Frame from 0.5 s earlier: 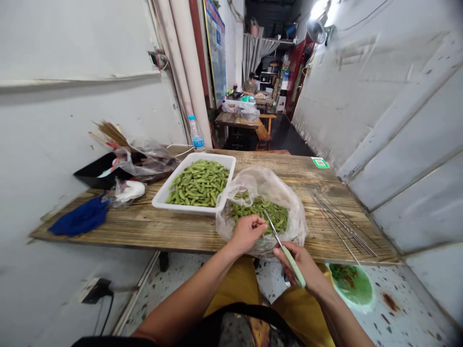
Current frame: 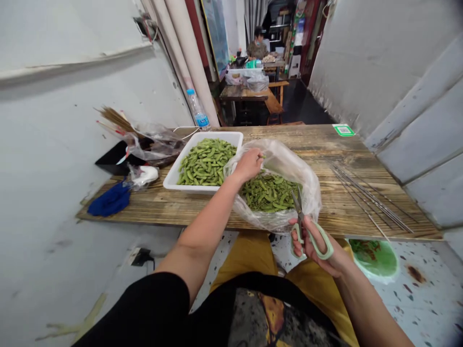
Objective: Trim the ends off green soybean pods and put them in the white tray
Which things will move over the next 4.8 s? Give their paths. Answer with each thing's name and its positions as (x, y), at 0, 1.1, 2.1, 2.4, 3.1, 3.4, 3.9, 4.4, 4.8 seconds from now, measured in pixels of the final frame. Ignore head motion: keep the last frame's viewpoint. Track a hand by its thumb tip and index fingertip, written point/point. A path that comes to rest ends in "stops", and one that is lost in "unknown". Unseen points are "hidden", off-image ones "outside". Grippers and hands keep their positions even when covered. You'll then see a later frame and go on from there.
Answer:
scissors with pale green handles: (304, 224) (293, 227) (297, 226) (302, 226) (300, 230) stops
small bunch of green soybean pods: hidden (273, 198) (282, 203) (265, 184) (282, 197) (281, 201) (283, 197) (281, 199) (193, 125)
left hand: (261, 161)/(264, 161) (276, 201)/(275, 201) (284, 198)/(274, 201) (270, 189)/(269, 187) (284, 197)/(281, 198) (285, 202)/(282, 203) (287, 189)/(276, 194) (285, 192)/(274, 199) (201, 126)/(201, 127)
right hand: (304, 218)/(293, 222) (285, 226)/(281, 227) (288, 224)/(288, 234) (295, 226)/(291, 228) (292, 230)/(288, 229) (288, 230)/(287, 231) (294, 228)/(288, 230) (290, 230)/(288, 234) (290, 233)/(286, 227)

